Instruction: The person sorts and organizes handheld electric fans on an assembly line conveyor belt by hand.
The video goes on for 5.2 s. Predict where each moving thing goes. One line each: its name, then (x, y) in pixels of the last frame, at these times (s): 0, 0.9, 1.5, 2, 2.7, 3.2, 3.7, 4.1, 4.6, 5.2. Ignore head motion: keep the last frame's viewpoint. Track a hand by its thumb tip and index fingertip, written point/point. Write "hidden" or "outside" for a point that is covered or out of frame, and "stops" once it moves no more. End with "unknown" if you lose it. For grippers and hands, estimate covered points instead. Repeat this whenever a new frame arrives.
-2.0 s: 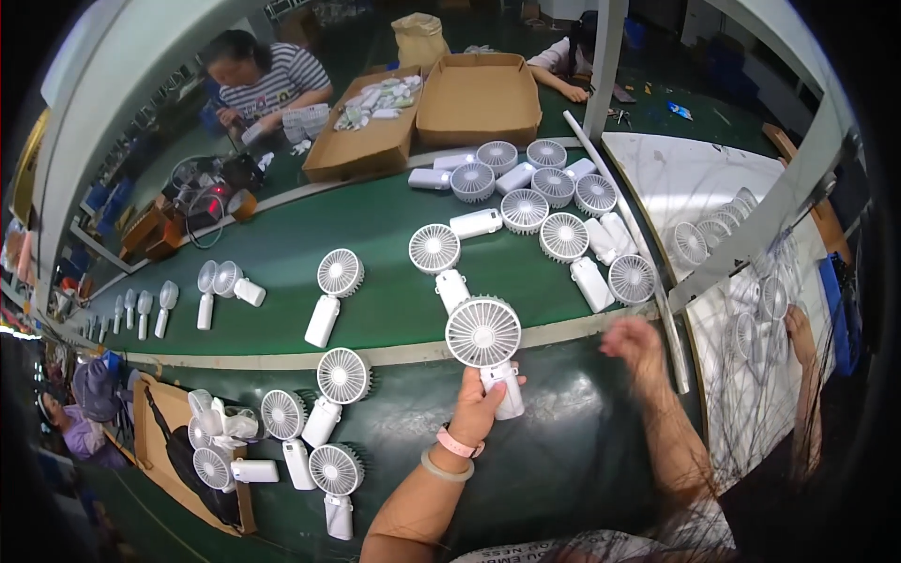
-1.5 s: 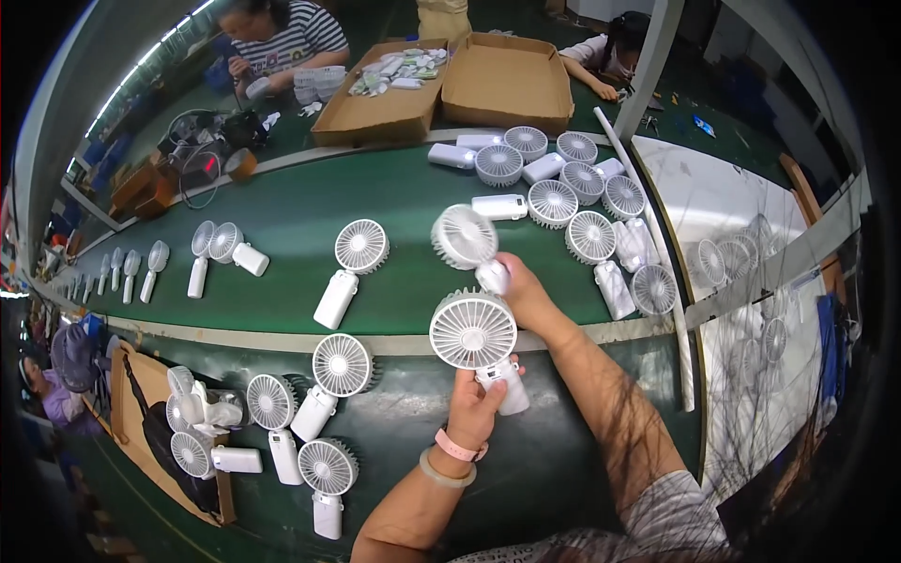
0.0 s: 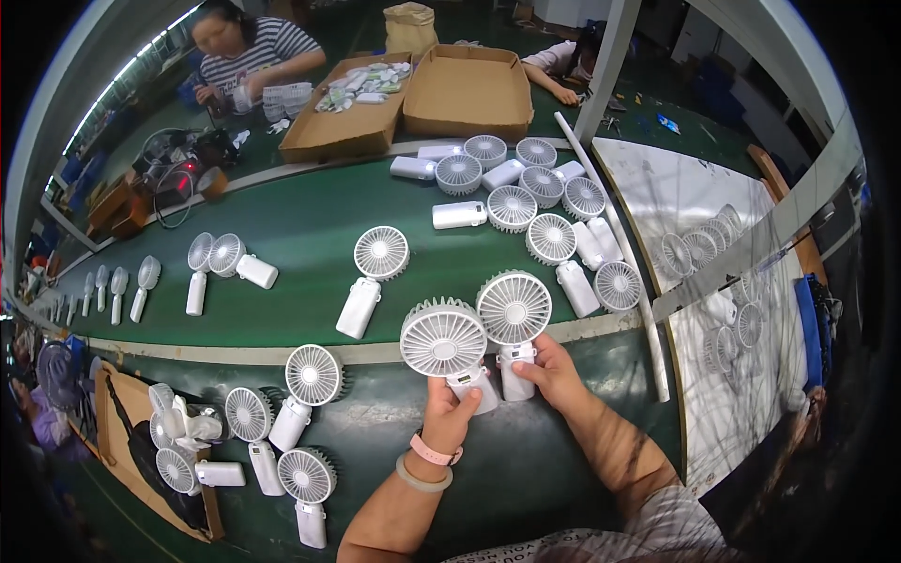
white handheld fan: (450, 352) (451, 362) (415, 366) (410, 371) (411, 378) (431, 388) (556, 377) (668, 434) (709, 354) (717, 375)
white handheld fan: (514, 327) (473, 327) (436, 349) (439, 350) (443, 358) (453, 352) (674, 423) (699, 424) (722, 340) hidden
white handheld fan: (560, 258) (559, 249) (521, 326) (523, 329) (517, 334) (484, 321) (655, 415) (708, 391) (728, 324) hidden
white handheld fan: (373, 273) (373, 273) (373, 273) (373, 273) (373, 273) (373, 273) (481, 263) (509, 286) (479, 362) (432, 325)
white handheld fan: (610, 274) (610, 274) (610, 274) (610, 274) (610, 274) (610, 274) (610, 274) (610, 274) (610, 274) (598, 291)
left hand: (476, 390)/(459, 352) (449, 387)/(462, 352) (407, 390)/(451, 355) (403, 390)/(448, 362) (411, 396)/(449, 360) (455, 404)/(465, 364) (493, 325)/(458, 287) (474, 333)/(503, 320) (500, 415)/(492, 376) (454, 364)/(449, 333)
right hand: (514, 366)/(510, 334) (552, 289)/(571, 271) (539, 357)/(518, 338) (525, 367)/(519, 342) (519, 375)/(511, 345) (465, 436)/(497, 360) (652, 425)/(583, 395) (662, 475)/(697, 423) (716, 391)/(738, 370) (575, 278)/(592, 250)

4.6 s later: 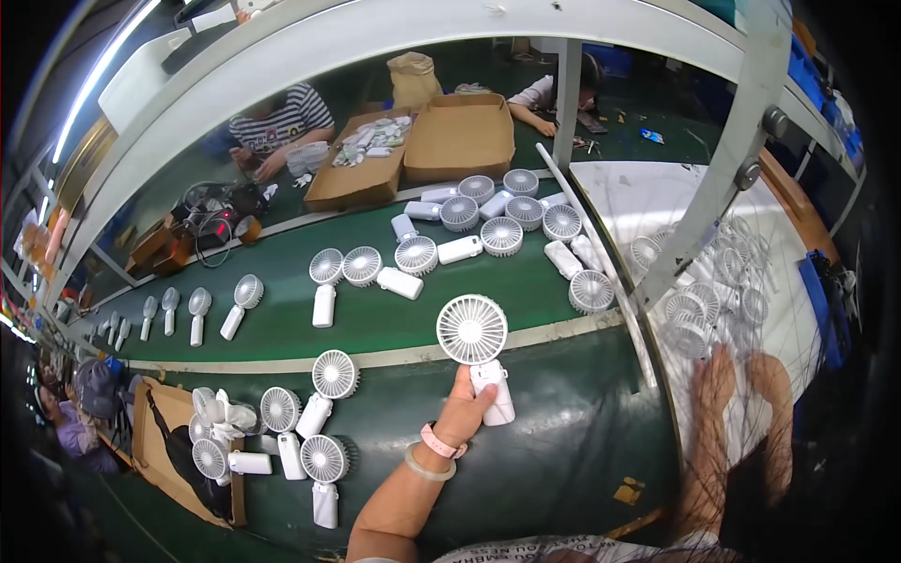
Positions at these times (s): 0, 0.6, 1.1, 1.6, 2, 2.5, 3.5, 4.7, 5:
white handheld fan: (477, 349) (425, 315) (393, 311) (391, 319) (391, 324) (372, 328) (350, 334) (285, 399) (276, 398)
white handheld fan: (581, 281) (574, 291) (454, 530) stops
white handheld fan: (569, 234) (569, 234) (569, 234) (559, 245) (523, 312) (491, 476) stops
white handheld fan: (487, 241) (487, 241) (487, 241) (487, 241) (487, 241) (487, 241) (487, 241) (423, 387) (370, 348)
white handheld fan: (532, 210) (532, 210) (532, 210) (532, 210) (532, 210) (533, 229) (501, 448) stops
left hand: (497, 390)/(489, 361) (460, 355)/(454, 333) (428, 352)/(423, 331) (424, 356)/(422, 333) (422, 356)/(420, 334) (408, 360)/(407, 338) (393, 363)/(393, 342) (354, 413)/(347, 387) (350, 419)/(347, 393)
right hand: (702, 367)/(718, 344) (556, 285)/(569, 260) (511, 338)/(514, 311) (552, 268)/(555, 226) (524, 344)/(513, 285) (508, 274)/(515, 258) (493, 413)/(483, 389) (437, 440)/(428, 407) (393, 379)/(371, 370)

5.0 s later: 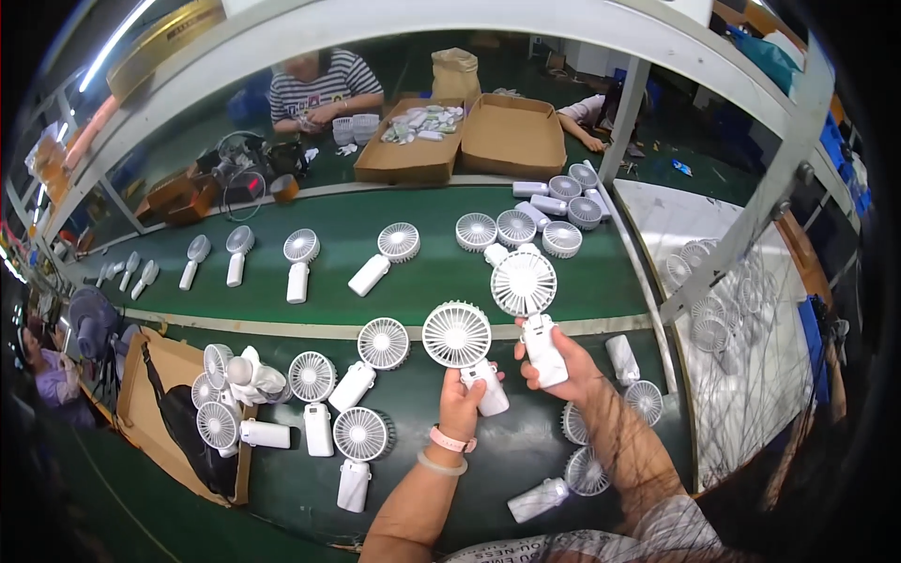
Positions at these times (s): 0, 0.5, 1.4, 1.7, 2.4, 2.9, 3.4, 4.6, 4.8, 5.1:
white handheld fan: (463, 350) (464, 362) (454, 360) (455, 365) (456, 361) (459, 356) (441, 352) stops
white handheld fan: (529, 305) (526, 311) (523, 321) (526, 320) (528, 318) (523, 320) (468, 333) (463, 338) (464, 338) (470, 340)
white handheld fan: (389, 253) (389, 253) (389, 253) (389, 253) (389, 253) (389, 253) (389, 253) (522, 312) (529, 317) (525, 321)
left hand: (484, 381)/(477, 356) (486, 392)/(475, 366) (503, 402)/(490, 383) (506, 407)/(496, 387) (503, 402)/(494, 365) (493, 396)/(495, 365) (463, 394)/(470, 358) (456, 399)/(464, 361) (457, 401)/(463, 360) (463, 408)/(469, 363)
right hand: (561, 329)/(524, 327) (576, 324)/(523, 337) (534, 362)/(528, 340) (531, 361)/(525, 340) (527, 359)/(521, 337) (516, 363)/(517, 340) (491, 323)/(485, 297) (564, 345)/(525, 352) (554, 352)/(528, 347) (531, 365)/(525, 346)

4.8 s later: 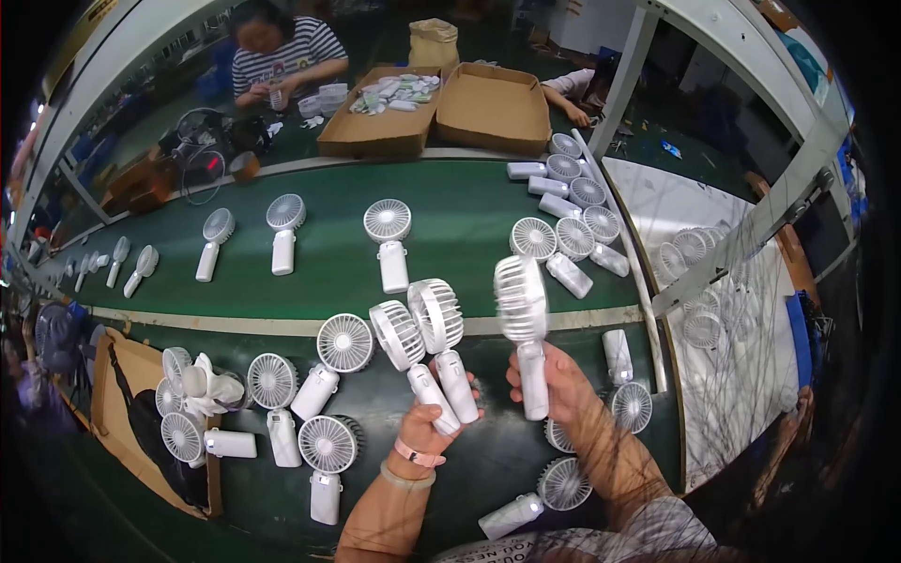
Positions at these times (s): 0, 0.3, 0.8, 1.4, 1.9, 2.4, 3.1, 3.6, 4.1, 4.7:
white handheld fan: (411, 359) (416, 362) (415, 362) (432, 370) (480, 335) (500, 375) (667, 396) (723, 370) stops
white handheld fan: (443, 342) (451, 345) (449, 343) (469, 355) (504, 345) (561, 387) (690, 389) (744, 370) (751, 377) hidden
white handheld fan: (525, 327) (518, 327) (513, 336) (510, 334) (537, 363) (620, 406) (708, 389) (759, 374) (768, 382) hidden
white handheld fan: (389, 238) (389, 238) (389, 238) (389, 238) (389, 238) (389, 238) (389, 238) (515, 228) (492, 327) (439, 309)
white handheld fan: (545, 251) (545, 251) (545, 251) (545, 251) (545, 251) (545, 251) (545, 251) (545, 251) (584, 283) (492, 427)
left hand: (437, 411)/(443, 362) (444, 419)/(450, 365) (450, 418)/(452, 367) (471, 431)/(475, 379) (526, 447)/(482, 371) (547, 477)/(520, 405) (526, 385)/(542, 345) (474, 269)/(460, 253) (481, 376)/(466, 339) (431, 346)/(421, 322)
right hand: (549, 357)/(518, 348) (522, 369)/(514, 346) (511, 377)/(507, 347) (499, 378)/(502, 347) (520, 418)/(493, 370) (597, 405)/(532, 392) (679, 436)/(676, 402) (701, 387)/(719, 367) (583, 311)/(598, 283) (541, 360)/(523, 338)

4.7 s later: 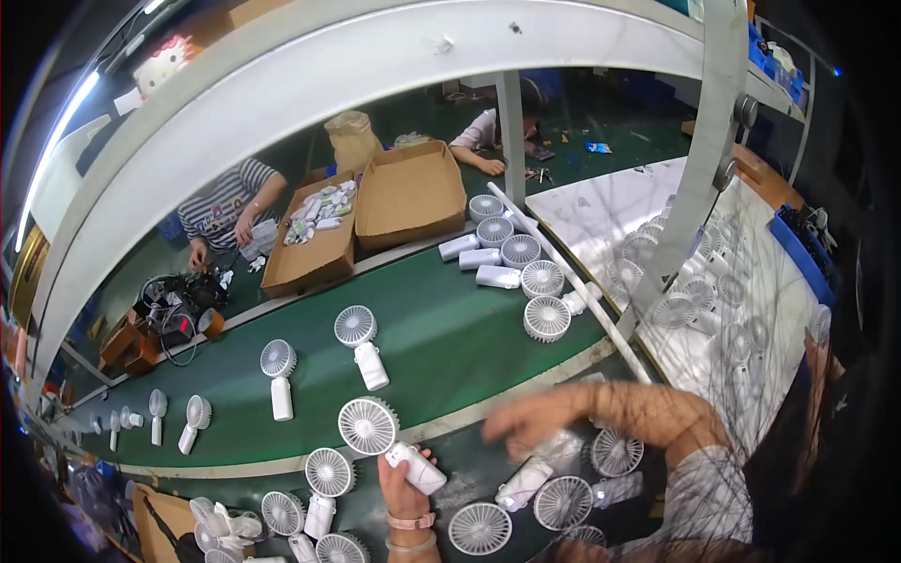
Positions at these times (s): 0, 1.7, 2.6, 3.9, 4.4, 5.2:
white handheld fan: (383, 438) (394, 435) (396, 431) (391, 433) (384, 413) (398, 479)
long white rod: (576, 281) (538, 264) (576, 297) (546, 258) (548, 280) (548, 280)
left hand: (407, 459)/(395, 438) (411, 457)/(410, 442) (412, 457)/(409, 439) (416, 456)/(407, 437) (403, 449)/(392, 426) (410, 518)/(397, 494)
right hand: (522, 439)/(498, 423) (518, 263)/(522, 256) (563, 301)/(568, 287) (527, 268)/(527, 245) (586, 396)/(572, 362) (520, 437)/(503, 420)

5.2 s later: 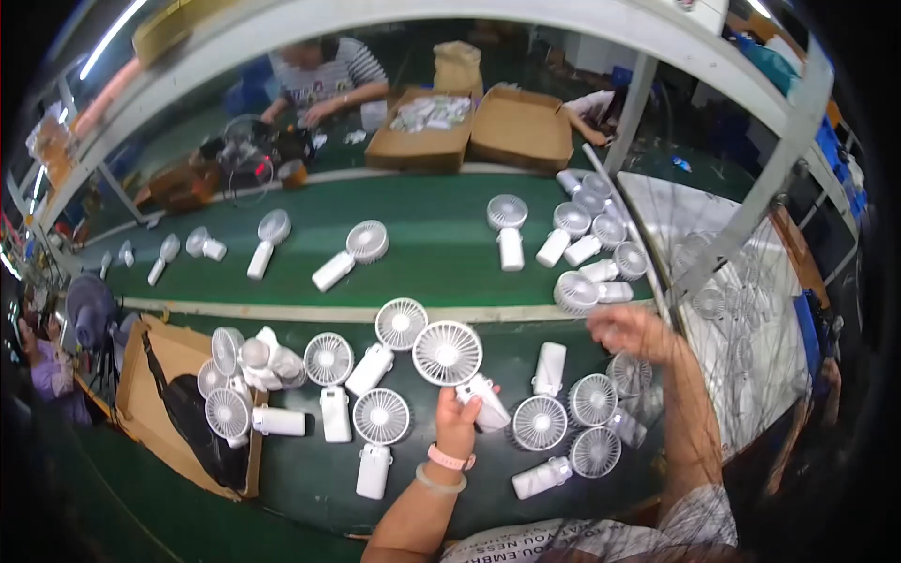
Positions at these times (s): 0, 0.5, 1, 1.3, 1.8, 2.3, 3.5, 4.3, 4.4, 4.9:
white handheld fan: (456, 369) (460, 370) (459, 366) (459, 364) (441, 358) (450, 362) (463, 357) (478, 356) (481, 357) (480, 374)
white handheld fan: (508, 225) (517, 223) (499, 290) (492, 329) (494, 332) (503, 333) (471, 350) (494, 355) (496, 355) (496, 383)
white handheld fan: (379, 435) (379, 435) (379, 435) (379, 435) (379, 435) (379, 435) (379, 435) (399, 411) (394, 411) (482, 321)
left hand: (479, 399)/(471, 373) (484, 400)/(474, 370) (484, 394)/(472, 368) (484, 391)/(471, 369) (481, 392)/(457, 373) (493, 406)/(487, 392) (487, 397)/(499, 371) (509, 401)/(509, 375) (510, 403)/(506, 375) (502, 405)/(502, 376)
right hand: (605, 336)/(595, 319) (517, 258)/(537, 242) (577, 320)/(523, 313) (549, 344)/(507, 351) (517, 369)/(514, 345) (514, 373)/(515, 343) (516, 373)/(517, 338) (381, 491)/(378, 471) (379, 489)/(380, 469) (546, 358)/(531, 334)

